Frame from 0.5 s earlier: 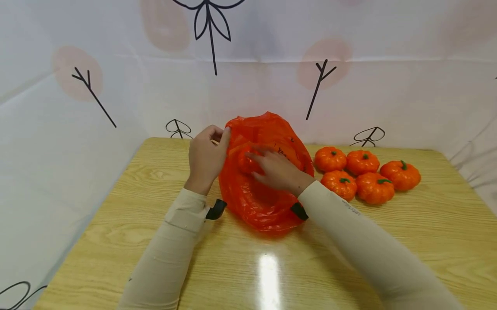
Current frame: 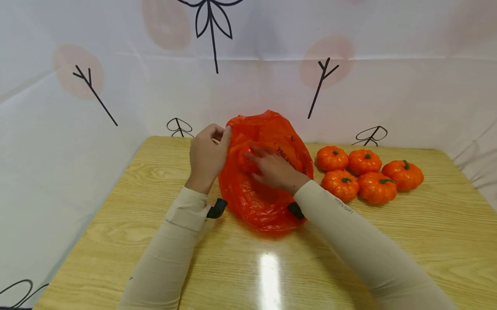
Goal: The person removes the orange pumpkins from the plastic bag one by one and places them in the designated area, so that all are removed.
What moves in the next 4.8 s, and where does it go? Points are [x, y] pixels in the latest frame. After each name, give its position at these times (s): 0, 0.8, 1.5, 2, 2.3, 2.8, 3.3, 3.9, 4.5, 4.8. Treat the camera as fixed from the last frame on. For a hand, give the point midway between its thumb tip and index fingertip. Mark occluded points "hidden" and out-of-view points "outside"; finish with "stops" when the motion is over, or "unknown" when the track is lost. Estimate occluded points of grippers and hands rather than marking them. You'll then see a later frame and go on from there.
small orange pumpkin: [250, 158] [257, 162] [259, 167] [262, 170] [268, 173] [269, 175] [277, 183] [304, 194] [324, 206] [332, 209]
right hand: [254, 165] [261, 165] [267, 170] [268, 172] [271, 174] [272, 174] [282, 183] [309, 193] [325, 205] [335, 209]

